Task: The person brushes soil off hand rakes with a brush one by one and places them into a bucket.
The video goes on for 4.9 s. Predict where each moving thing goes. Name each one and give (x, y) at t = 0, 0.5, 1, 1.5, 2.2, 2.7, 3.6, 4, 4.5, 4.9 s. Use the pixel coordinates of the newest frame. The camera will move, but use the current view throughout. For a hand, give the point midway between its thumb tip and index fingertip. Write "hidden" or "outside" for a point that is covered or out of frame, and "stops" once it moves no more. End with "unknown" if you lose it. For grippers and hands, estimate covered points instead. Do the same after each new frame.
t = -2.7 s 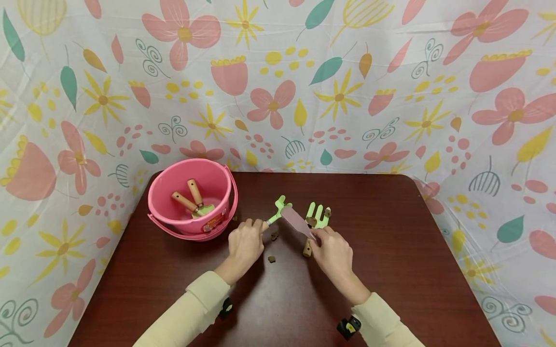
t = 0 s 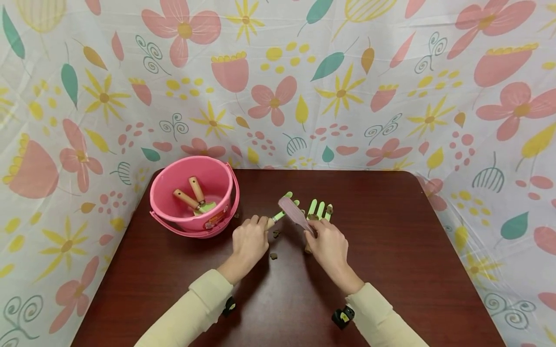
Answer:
pink cleaning brush: (298, 218) (299, 220) (302, 227) (307, 229) (314, 225) (318, 221) (315, 217) (312, 214) (306, 215) (306, 216)
green hand rake with wooden handle: (275, 219) (271, 212) (267, 211) (266, 212) (266, 216) (267, 218) (273, 224) (276, 229) stops
left hand: (274, 227) (269, 221) (265, 221) (264, 222) (266, 225) (270, 227) (277, 235) (280, 240) stops
right hand: (316, 227) (316, 230) (319, 236) (325, 238) (333, 235) (337, 231) (335, 226) (331, 224) (326, 225) (325, 226)

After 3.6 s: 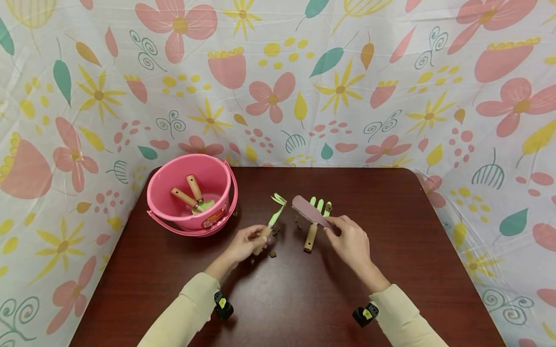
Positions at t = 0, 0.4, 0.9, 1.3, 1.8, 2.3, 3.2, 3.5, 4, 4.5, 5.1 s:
green hand rake with wooden handle: (272, 223) (275, 227) (276, 230) (276, 232) stops
left hand: (276, 233) (279, 238) (279, 240) (280, 242) (281, 245) stops

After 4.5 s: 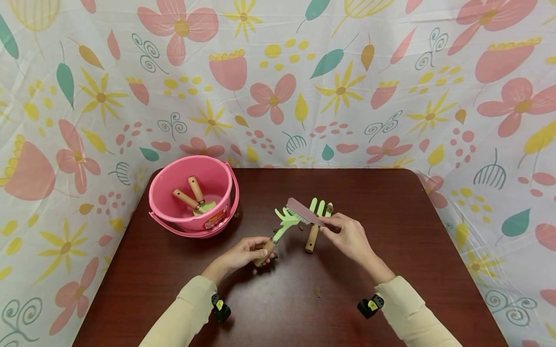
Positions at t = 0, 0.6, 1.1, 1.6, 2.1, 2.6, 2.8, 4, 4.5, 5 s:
pink cleaning brush: (309, 216) (317, 214) (321, 214) (325, 215) (329, 216) (333, 216) (333, 216) stops
green hand rake with wooden handle: (277, 236) (277, 235) (275, 234) (276, 230) (275, 233) (268, 226) (266, 224) (221, 181) (202, 175) (191, 177)
left hand: (281, 247) (279, 248) (276, 245) (275, 240) (272, 239) (263, 230) (260, 227) (216, 186) (195, 181) (183, 182)
right hand: (329, 225) (337, 221) (341, 222) (345, 224) (348, 225) (353, 225) stops

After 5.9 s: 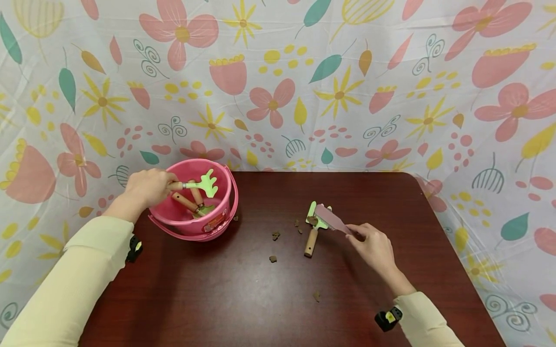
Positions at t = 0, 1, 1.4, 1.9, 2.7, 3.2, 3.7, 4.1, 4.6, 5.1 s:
pink cleaning brush: (335, 221) (335, 221) (336, 222) (336, 222) (342, 220) (347, 219) (352, 219) (353, 220) stops
green hand rake with wooden handle: (189, 185) (196, 198) (197, 202) (190, 207) stops
left hand: (187, 186) (191, 195) (192, 198) (192, 202) (202, 186) (233, 185) (259, 186) (277, 197) (297, 215) (309, 228)
right hand: (356, 231) (356, 232) (357, 233) (357, 232) (362, 230) (368, 230) (371, 231) (373, 232) stops

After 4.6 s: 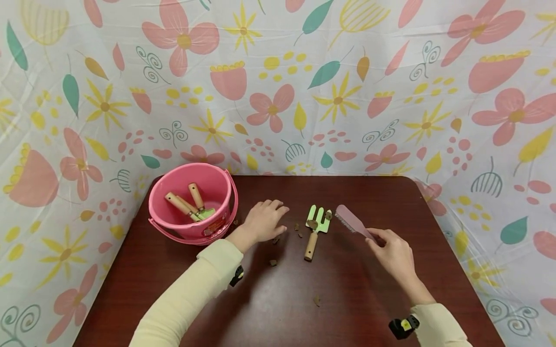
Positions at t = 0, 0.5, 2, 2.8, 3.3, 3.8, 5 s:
green hand fork with wooden handle: (314, 234) (314, 234) (314, 234) (315, 233) (313, 231) (309, 232) (293, 231)
left hand: (296, 218) (309, 232) (320, 245) (318, 242) (316, 242) (311, 241) (289, 237)

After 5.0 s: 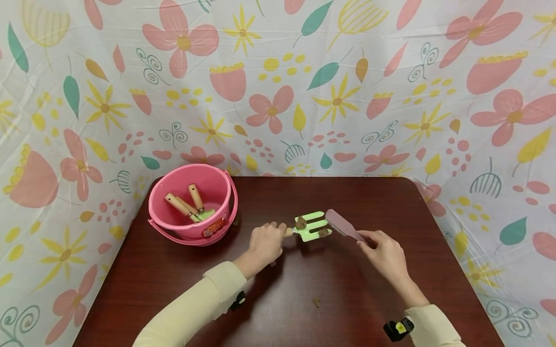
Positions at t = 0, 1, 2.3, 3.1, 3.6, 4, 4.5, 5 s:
pink cleaning brush: (347, 227) (317, 236) (319, 238) (315, 236) (310, 241) (313, 240) (318, 239) (319, 239)
green hand fork with wooden handle: (293, 231) (274, 231) (264, 233) stops
left hand: (289, 238) (269, 237) (258, 239) stops
right hand: (367, 238) (338, 244) (340, 246) (336, 244) (332, 247) (336, 246) (341, 247) (343, 247)

